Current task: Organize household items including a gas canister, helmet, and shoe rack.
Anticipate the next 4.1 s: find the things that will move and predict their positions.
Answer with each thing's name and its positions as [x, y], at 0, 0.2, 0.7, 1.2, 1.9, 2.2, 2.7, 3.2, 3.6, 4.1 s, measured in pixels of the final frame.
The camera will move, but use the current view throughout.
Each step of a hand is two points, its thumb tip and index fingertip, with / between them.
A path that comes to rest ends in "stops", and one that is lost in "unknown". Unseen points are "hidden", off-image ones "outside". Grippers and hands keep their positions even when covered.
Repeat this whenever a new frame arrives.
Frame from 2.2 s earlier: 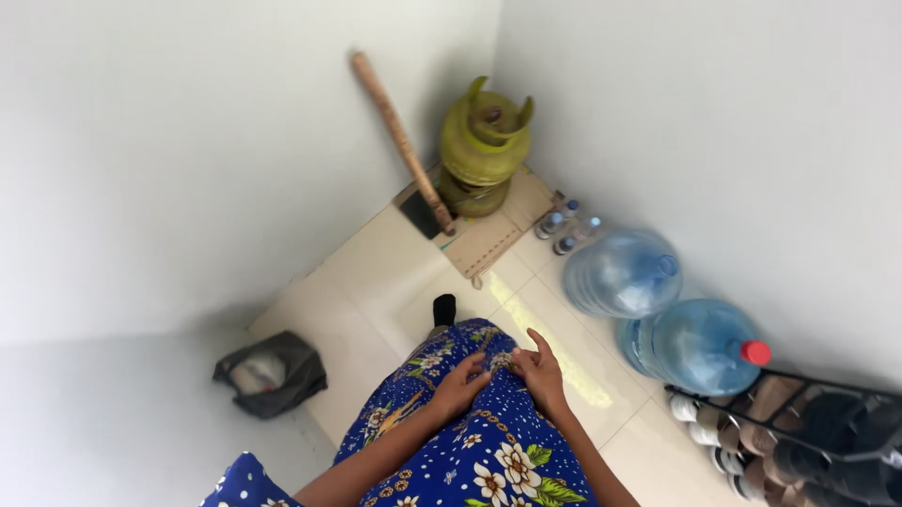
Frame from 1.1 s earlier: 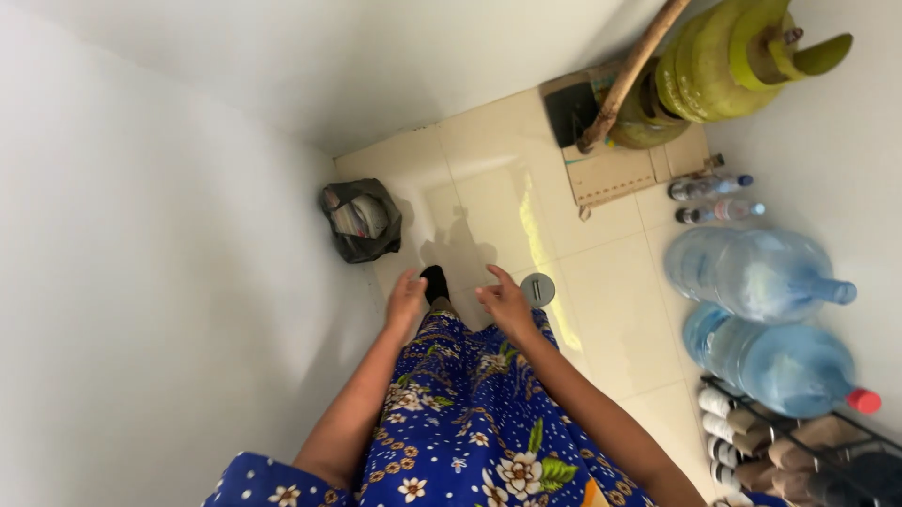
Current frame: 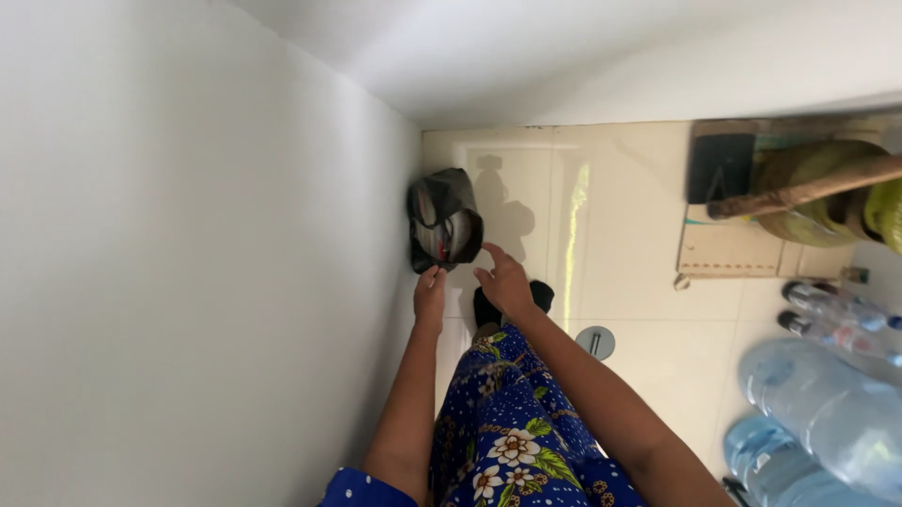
black plastic bag with grey contents: [444, 220] [444, 220] [444, 212] [465, 230] [530, 325] [556, 348] [628, 397] [745, 452] [851, 465] outside
left hand: [443, 267]/[436, 264] [438, 261]/[441, 260] [431, 253]/[432, 258] [449, 282]/[453, 284] [502, 343]/[498, 353] [534, 357]/[528, 365] [648, 403]/[635, 405] [809, 454]/[797, 456] outside outside
right hand: [475, 270]/[485, 242] [458, 251]/[465, 221] [436, 239]/[422, 207] [472, 257]/[474, 249] [569, 357]/[576, 357] [608, 398]/[602, 402] [667, 477]/[656, 486] outside outside outside

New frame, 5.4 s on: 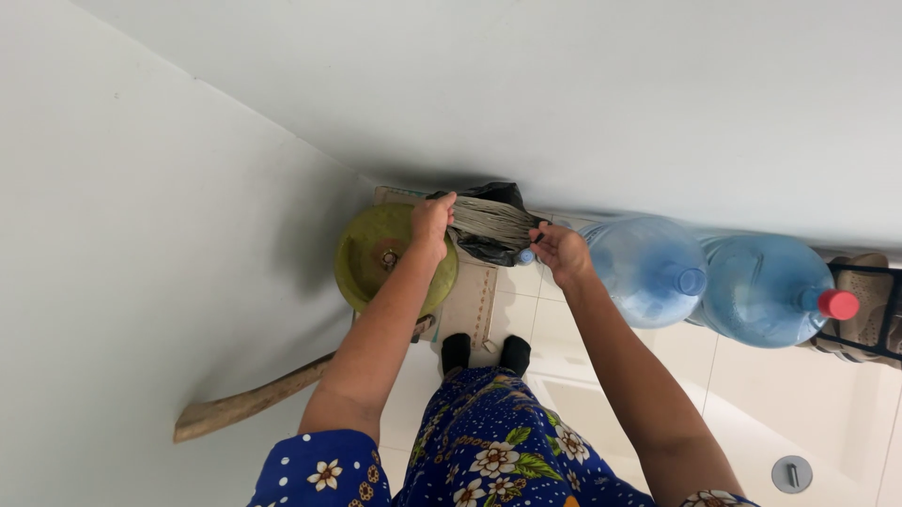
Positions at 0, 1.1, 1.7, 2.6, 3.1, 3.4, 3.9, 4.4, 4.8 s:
black plastic bag with grey contents: [489, 223] [463, 209] [423, 191] [402, 183] stops
left hand: [454, 193]/[449, 204] [424, 169]/[411, 183] [366, 156]/[364, 171] [378, 189]/[369, 186] [372, 239]/[352, 226] [363, 276]/[350, 259] [364, 280]/[350, 259] [386, 285]/[357, 272] [368, 284]/[355, 262]
right hand: [544, 223]/[537, 226] [484, 209]/[481, 199] [451, 197]/[446, 187] [419, 204]/[421, 194] [417, 241]/[440, 219] [442, 248]/[441, 233] [439, 249]/[440, 230] [443, 228]/[439, 206] [445, 244]/[441, 227]

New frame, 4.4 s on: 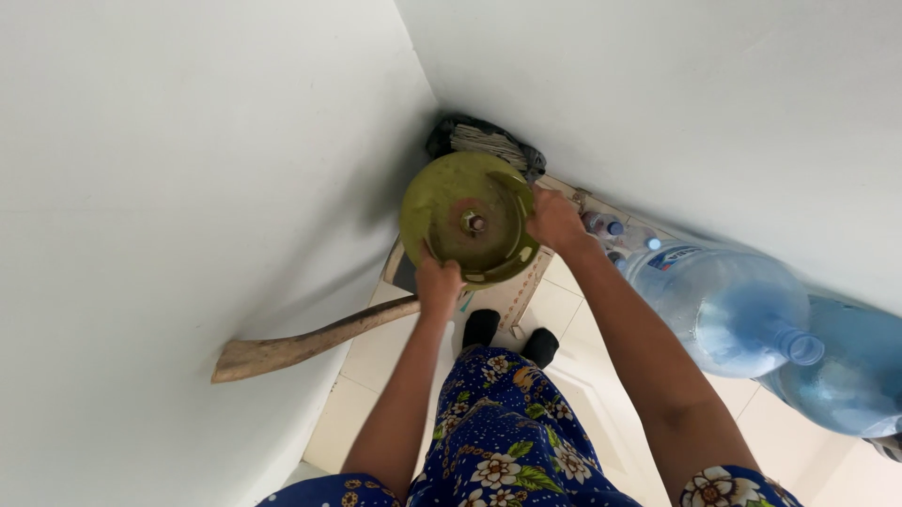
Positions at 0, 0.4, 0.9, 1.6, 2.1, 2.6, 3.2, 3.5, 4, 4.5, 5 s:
left hand: [450, 264]/[419, 239] [433, 259]/[421, 228] [437, 270]/[416, 232] [435, 218]/[428, 198] [435, 251]/[420, 231] [426, 248]/[417, 230] [430, 237]/[412, 209] [454, 245]/[410, 203] [490, 308]/[478, 253] [547, 366]/[572, 317] [610, 462]/[657, 430]
right hand: [532, 216]/[534, 189] [531, 237]/[531, 216] [529, 262]/[532, 239] [516, 245]/[540, 209] [523, 244]/[526, 204] [516, 256]/[527, 217] [517, 253]/[531, 218] [506, 257]/[540, 226] [544, 316]/[588, 280] [626, 448]/[671, 429] outside

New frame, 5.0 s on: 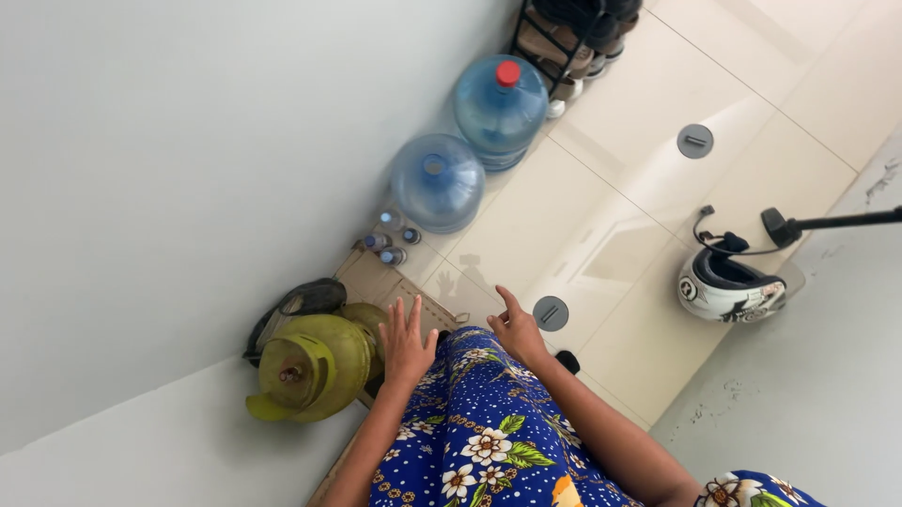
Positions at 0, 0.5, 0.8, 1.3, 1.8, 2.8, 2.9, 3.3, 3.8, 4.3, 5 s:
left hand: [434, 331]/[416, 296] [557, 329]/[545, 290] [632, 328]/[623, 287] [702, 301]/[710, 260] [748, 216]/[770, 182] outside outside outside outside [888, 182]/[894, 178] [842, 195]/[851, 180]
right hand: [490, 319]/[500, 285] [613, 321]/[624, 291] [677, 324]/[687, 295] [742, 304]/[758, 281] [790, 234]/[812, 223] outside outside outside [897, 193]/[885, 214] [820, 223]/[807, 238] [739, 243]/[737, 261]

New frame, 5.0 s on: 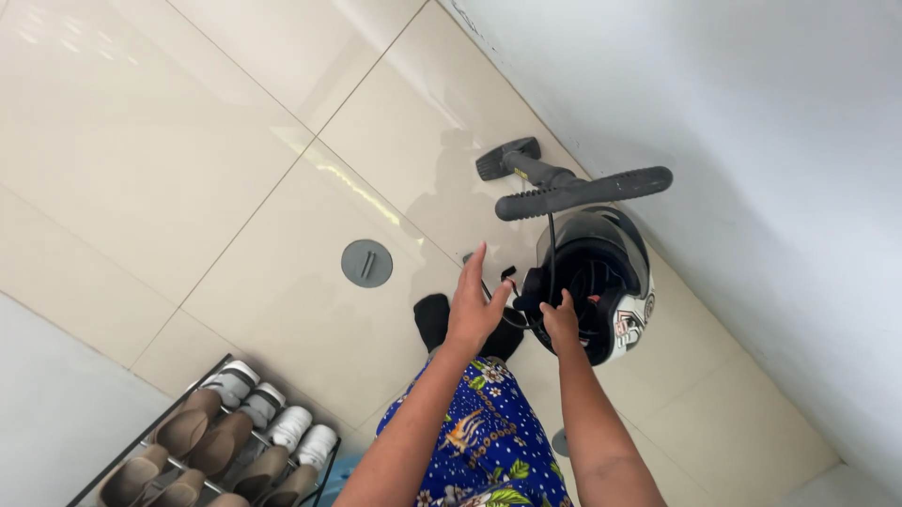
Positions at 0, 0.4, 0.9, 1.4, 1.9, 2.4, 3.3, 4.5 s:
black bicycle floor pump: [550, 177] [550, 177] [536, 215] [442, 289] [299, 477] outside outside outside
left hand: [509, 285]/[481, 243] [568, 207]/[545, 146] [531, 243]/[535, 204] [460, 294]/[439, 269] [334, 486]/[299, 451] outside outside outside
right hand: [542, 302]/[566, 287] [537, 298]/[560, 282] [547, 275]/[548, 265] [529, 312]/[524, 295] outside/[441, 490] outside outside outside

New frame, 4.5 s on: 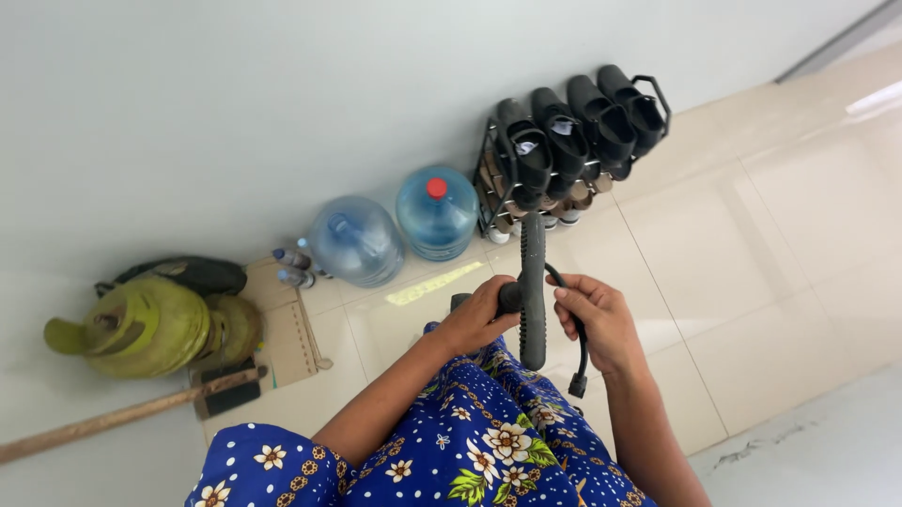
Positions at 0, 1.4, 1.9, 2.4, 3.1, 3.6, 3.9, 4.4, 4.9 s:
black bicycle floor pump: [519, 296] [508, 315] [479, 317] [458, 323] [430, 310] [415, 297] [422, 293] [440, 289] [449, 288]
left hand: [519, 320]/[515, 285] [520, 321]/[485, 261] [494, 323]/[460, 277] [486, 315]/[442, 280] [459, 303]/[430, 276] [442, 294]/[407, 268] [447, 291]/[404, 266] [461, 299]/[431, 280] [450, 304]/[428, 284]
right hand: [559, 290]/[547, 283] [527, 268]/[537, 260] [533, 279]/[520, 258] [527, 276]/[515, 248] [476, 294]/[474, 261] [449, 303]/[439, 271] [437, 322]/[435, 278] [429, 317]/[429, 287] [440, 311]/[440, 271]

